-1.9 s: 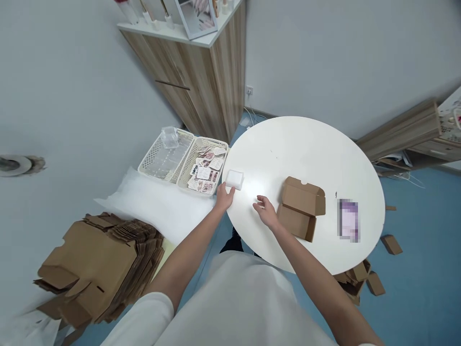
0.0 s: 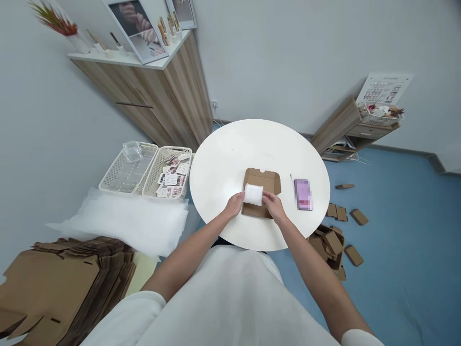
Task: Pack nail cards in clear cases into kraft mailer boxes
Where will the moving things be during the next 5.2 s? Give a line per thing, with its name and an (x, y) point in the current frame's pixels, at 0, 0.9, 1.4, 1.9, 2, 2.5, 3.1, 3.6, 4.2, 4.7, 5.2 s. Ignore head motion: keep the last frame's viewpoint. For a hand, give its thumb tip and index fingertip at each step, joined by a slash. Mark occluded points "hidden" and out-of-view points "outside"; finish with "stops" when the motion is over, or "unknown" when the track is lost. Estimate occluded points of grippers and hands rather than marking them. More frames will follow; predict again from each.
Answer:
white foam-wrapped case: (253, 194) (260, 207) (260, 204) (260, 204) (260, 204) hidden hidden hidden hidden hidden hidden
kraft mailer box: (260, 194) (260, 194) (260, 194) (261, 195) (261, 195) (259, 203) (256, 209) (257, 209) (259, 212) (258, 209) (258, 208)
left hand: (243, 193)/(249, 195) (251, 198)/(252, 206) (236, 179)/(241, 185) (235, 180)/(247, 186) (236, 182)/(248, 189) (246, 196)/(246, 197) (244, 212)/(238, 205) (240, 217)/(242, 209) (250, 214)/(244, 201) (247, 209)/(244, 202) (246, 210)/(242, 199)
right hand: (263, 197)/(261, 192) (271, 203)/(265, 203) (284, 187)/(277, 189) (285, 188)/(276, 187) (286, 191)/(277, 189) (279, 201)/(274, 199) (275, 216)/(274, 212) (275, 223)/(271, 212) (279, 209)/(276, 203) (277, 203)/(272, 207) (277, 204)/(271, 203)

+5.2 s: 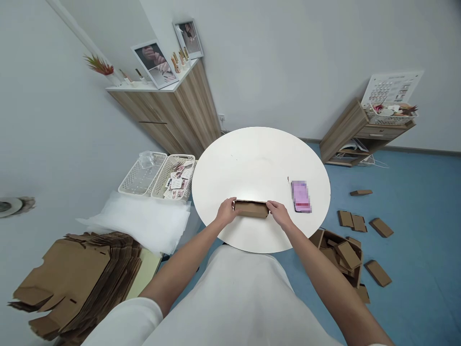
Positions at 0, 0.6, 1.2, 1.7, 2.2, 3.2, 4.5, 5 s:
kraft mailer box: (251, 209) (251, 211) (251, 216) (252, 215) (258, 222) (417, 291) hidden hidden
left hand: (240, 210)/(237, 199) (236, 210)/(236, 205) (235, 219)/(237, 211) (237, 216)/(235, 208) (245, 221)/(247, 209) (384, 286)/(391, 269) (241, 223)/(242, 219) (232, 220)/(230, 213)
right hand: (269, 204)/(265, 204) (268, 217)/(267, 207) (263, 232)/(266, 222) (262, 229)/(270, 223) (268, 238)/(274, 232) (410, 320)/(426, 324) (290, 204)/(297, 200) (258, 204)/(258, 196)

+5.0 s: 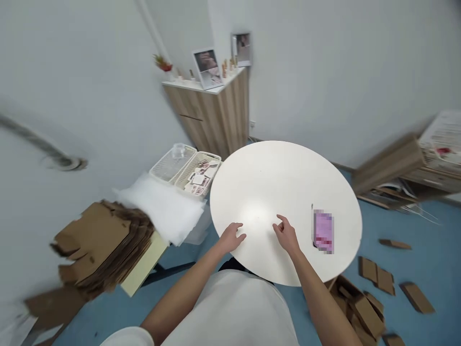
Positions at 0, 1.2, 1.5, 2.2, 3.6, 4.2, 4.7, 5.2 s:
nail card with pink nails: hidden (200, 191) (200, 191) (200, 191) (225, 201) (254, 231) (255, 234) (258, 231)
left hand: (245, 235)/(243, 226) (190, 191)/(191, 184) (193, 192)/(196, 186) (197, 193)/(199, 187) (220, 201)/(220, 202) (248, 224)/(247, 225) (252, 227)/(252, 229) (250, 232)/(253, 216)
right hand: (275, 226)/(276, 218) (200, 193)/(197, 187) (202, 191)/(200, 188) (203, 190)/(201, 190) (228, 207)/(233, 205) (262, 226)/(260, 222) (266, 230)/(263, 231) (267, 232)/(266, 232)

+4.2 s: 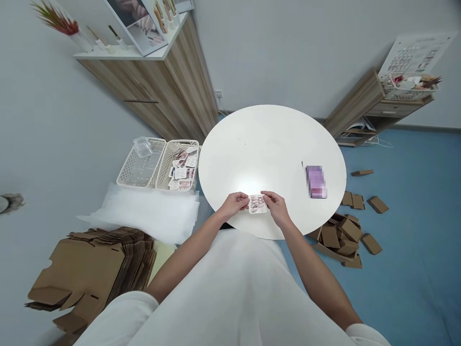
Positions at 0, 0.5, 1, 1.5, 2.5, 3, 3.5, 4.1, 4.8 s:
nail card with pink nails: (258, 204) (260, 206) (262, 202) (259, 199) (235, 190) (215, 180) (215, 179) (211, 172) (210, 170)
left hand: (250, 199)/(250, 200) (255, 201)/(255, 202) (255, 205)/(253, 190) (254, 209)/(254, 189) (231, 197)/(229, 183) (214, 186)/(211, 176) (213, 187)/(209, 175) (210, 182)/(207, 170) (208, 187)/(205, 174)
right hand: (265, 196)/(261, 193) (269, 199)/(267, 201) (270, 200)/(269, 200) (268, 200)/(268, 195) (240, 198)/(242, 182) (221, 186)/(221, 173) (217, 186)/(224, 173) (212, 179)/(220, 170) (214, 182)/(219, 175)

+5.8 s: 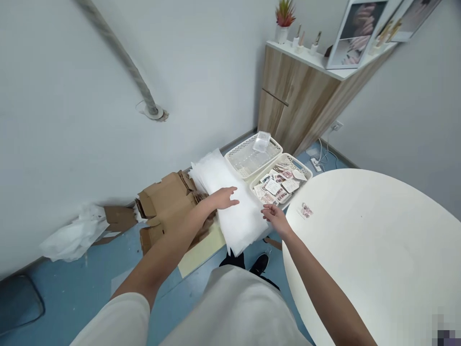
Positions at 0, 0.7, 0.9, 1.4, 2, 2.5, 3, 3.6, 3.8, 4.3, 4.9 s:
clear hinged plastic case: hidden (235, 166) (236, 166) (240, 165) (270, 183) (331, 280) (371, 344) (362, 326) (361, 327) (366, 329) (368, 332)
left hand: (239, 202)/(237, 189) (229, 163)/(234, 158) (229, 162)/(234, 157) (235, 162)/(238, 154) (268, 179)/(268, 176) (334, 273)/(324, 257) outside/(359, 330) (362, 322)/(359, 322) (358, 320)/(355, 318) (346, 343)/(365, 298) (355, 345)/(374, 315)
right hand: (264, 211)/(264, 207) (236, 171)/(238, 166) (236, 171)/(238, 166) (243, 170)/(248, 163) (274, 191)/(277, 185) (348, 301)/(341, 285) outside outside/(382, 345) outside outside outside/(378, 342)

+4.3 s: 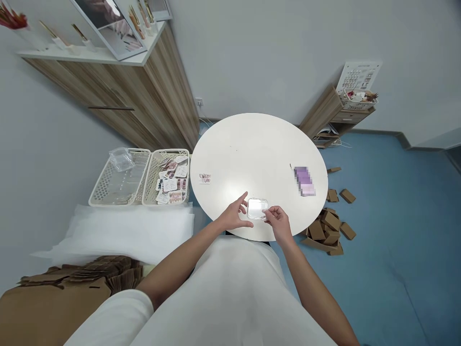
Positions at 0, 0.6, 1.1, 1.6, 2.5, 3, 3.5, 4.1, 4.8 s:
clear hinged plastic case: (257, 209) (257, 209) (259, 210) (260, 211) (257, 208) (263, 204) (261, 208) (260, 199) (261, 197)
left hand: (253, 227)/(249, 194) (255, 223)/(255, 198) (256, 223)/(256, 198) (257, 226)/(257, 199) (248, 218)/(250, 199) (252, 225)/(254, 217) (254, 222)/(253, 214) (256, 216)/(252, 206) (256, 216)/(254, 206)
right hand: (268, 211)/(269, 213) (264, 225)/(263, 208) (264, 222)/(262, 209) (264, 225)/(263, 213) (260, 220)/(261, 209) (271, 199)/(265, 204) (270, 217)/(269, 207) (269, 213)/(269, 203) (272, 212)/(271, 204)

